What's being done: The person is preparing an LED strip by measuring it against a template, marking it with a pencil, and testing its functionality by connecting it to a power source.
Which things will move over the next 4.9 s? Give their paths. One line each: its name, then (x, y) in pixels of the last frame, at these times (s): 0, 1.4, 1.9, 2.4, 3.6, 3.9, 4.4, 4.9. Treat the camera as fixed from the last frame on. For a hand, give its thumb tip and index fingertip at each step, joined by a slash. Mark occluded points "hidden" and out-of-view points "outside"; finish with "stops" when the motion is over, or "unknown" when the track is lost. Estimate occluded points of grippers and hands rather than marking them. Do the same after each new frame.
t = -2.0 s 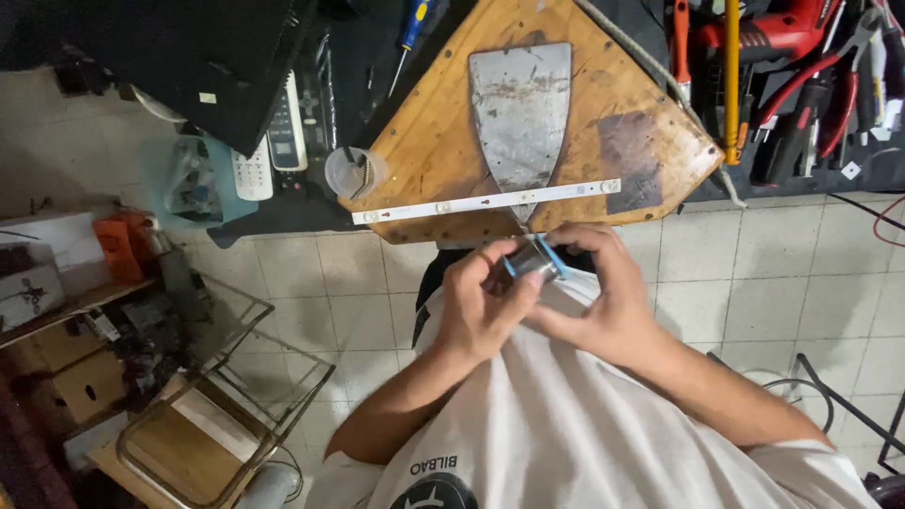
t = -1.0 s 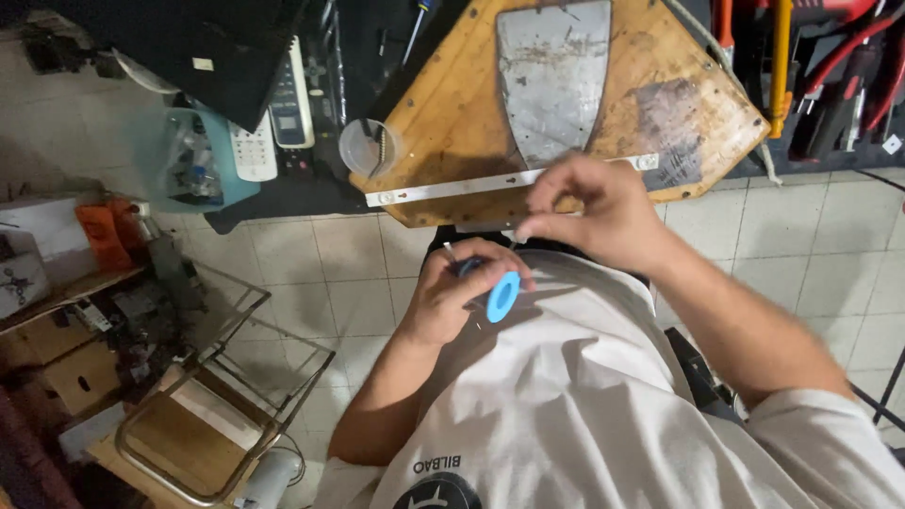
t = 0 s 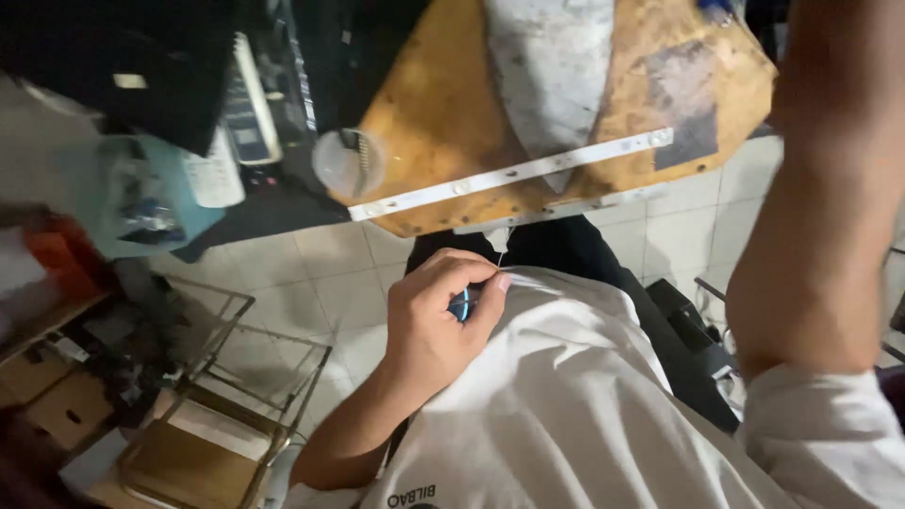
blue spool of solder wire: (464, 301) (517, 183) (535, 167) stops
blue and yellow screwdriver: (715, 7) (727, 194) (666, 192) (665, 188) (663, 187) (662, 188) (659, 191) (656, 193)
left hand: (501, 276)/(499, 283) (541, 184)/(538, 195) (559, 162)/(554, 179) (554, 158)/(551, 181) (556, 160)/(555, 182) stops
right hand: (779, 108)/(776, 108) (737, 207)/(788, 184) (687, 202)/(731, 197) (686, 203)/(728, 193) (686, 200)/(719, 200) (685, 202)/(719, 203) (681, 207)/(716, 212) (676, 210)/(712, 216)

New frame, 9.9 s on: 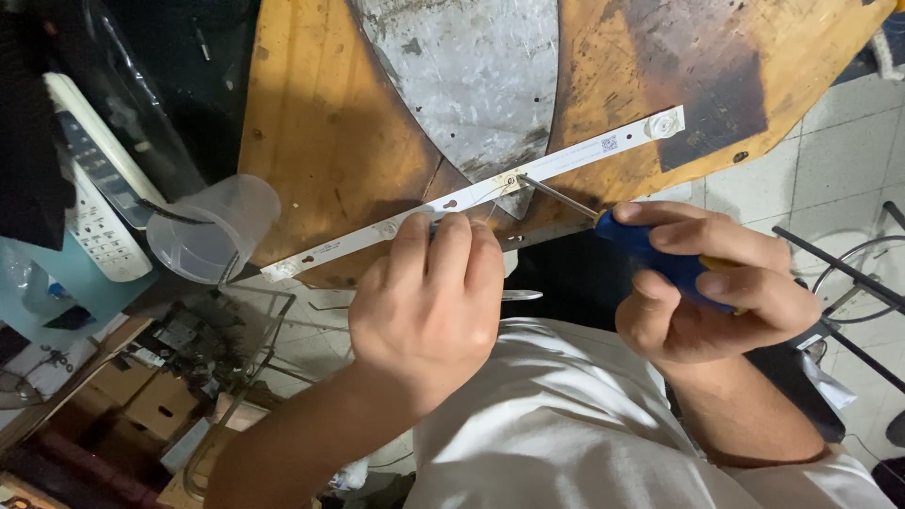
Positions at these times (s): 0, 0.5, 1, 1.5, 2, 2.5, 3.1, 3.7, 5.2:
blue and yellow screwdriver: (632, 240) (633, 242) (633, 241) (634, 241) (633, 241) (633, 241) (632, 239) (633, 240) (722, 335)
right hand: (657, 282)/(725, 287) (656, 281)/(724, 286) (658, 281)/(724, 287) (658, 281)/(724, 287) (658, 280)/(725, 286) (657, 281)/(726, 286) (657, 280)/(722, 286) (657, 278)/(724, 286) (752, 401)/(830, 410)

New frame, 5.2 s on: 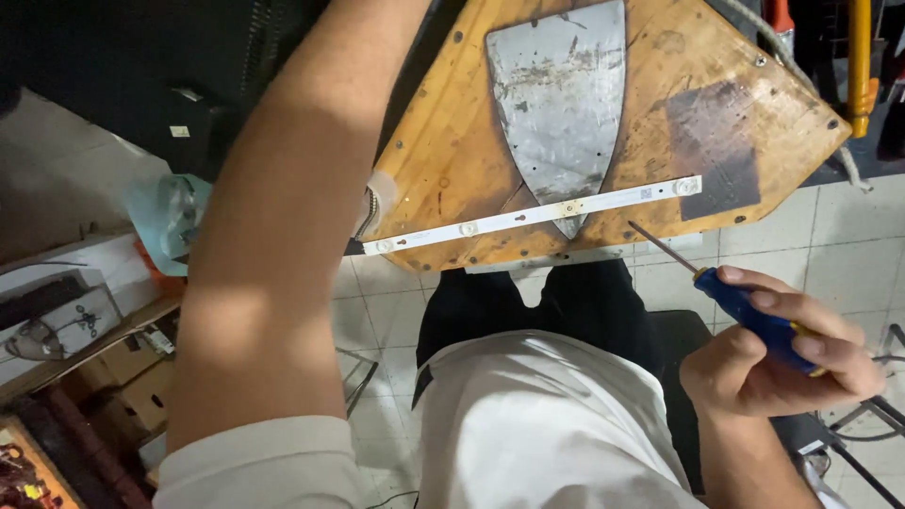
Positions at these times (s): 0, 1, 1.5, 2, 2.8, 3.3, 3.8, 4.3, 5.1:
blue and yellow screwdriver: (730, 297) (683, 278) (692, 289) (692, 280) (683, 281) (682, 281) (674, 280) (686, 280) (713, 273)
clear plastic cup with LED tape: (376, 202) (358, 203) (383, 32) (376, 37) stops
curved metal tweezers: hidden hidden hidden (296, 233) (318, 223) (334, 224) (334, 226) (314, 216) (397, 218)
tiny LED chip: hidden (410, 196) (410, 196) (410, 196) (410, 196) (410, 196) (407, 194) (353, 201) (439, 213)
right hand: (748, 338)/(801, 351) (714, 310)/(763, 317) (718, 324)/(771, 337) (727, 307)/(769, 320) (713, 308)/(756, 319) (711, 309)/(755, 322) (700, 306)/(747, 320) (715, 312)/(754, 316) (737, 301)/(788, 299)

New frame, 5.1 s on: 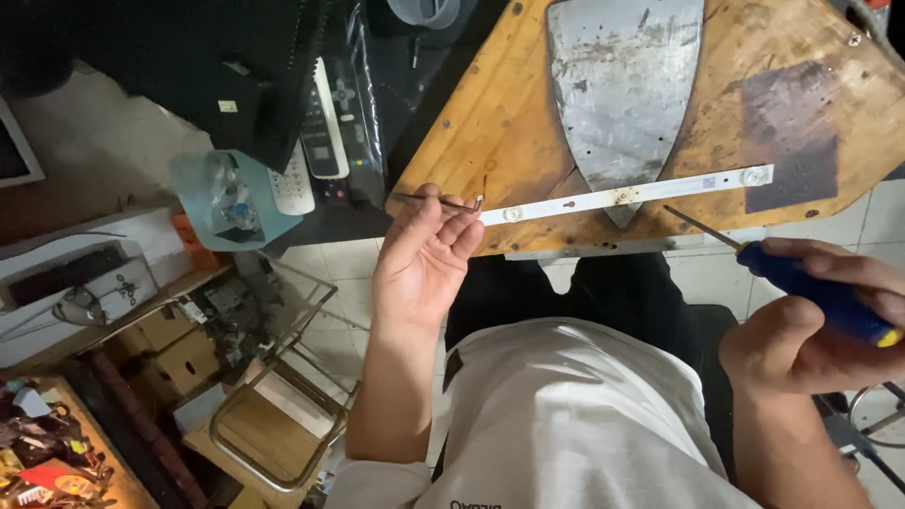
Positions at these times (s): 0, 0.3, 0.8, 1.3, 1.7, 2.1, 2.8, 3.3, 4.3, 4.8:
blue and yellow screwdriver: (781, 271) (778, 269) (784, 270) (772, 268) (768, 267) (767, 266) (766, 267) (768, 274) (777, 249) (750, 228)
curved metal tweezers: (438, 202) (464, 207) (463, 235) (470, 233) (464, 233) (467, 233) (455, 234) (434, 209) (543, 224) (557, 233)
tiny LED chip: (479, 198) (533, 198) (519, 183) (506, 169) (507, 169) (506, 170) (506, 170) (467, 205) (625, 187) (623, 189)
left hand: (433, 205)/(437, 194) (463, 210)/(463, 194) (499, 219)/(494, 214) (487, 212)/(475, 212) (485, 211)/(472, 208) (487, 212)/(477, 210) (476, 214)/(465, 211) (431, 212)/(430, 199) (575, 212)/(582, 200) (580, 215)/(585, 204)
right hand: (806, 303)/(867, 302) (796, 301)/(869, 304) (800, 302)/(872, 306) (798, 297)/(861, 300) (795, 297)/(858, 296) (793, 300)/(854, 296) (789, 302)/(852, 299) (791, 307)/(853, 305) (796, 280)/(860, 282) (766, 254)/(825, 249)

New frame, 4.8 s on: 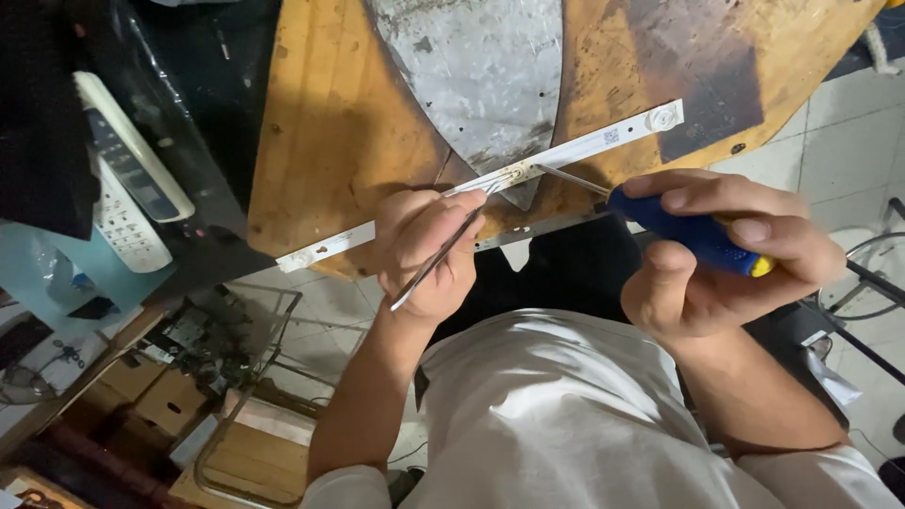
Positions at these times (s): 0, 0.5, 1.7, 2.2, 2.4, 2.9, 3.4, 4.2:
left hand: (470, 217)/(474, 200) (471, 216)/(456, 217) (475, 215)/(459, 215) (479, 215)/(461, 216) (480, 217)/(461, 217) (468, 215)/(459, 231) stops

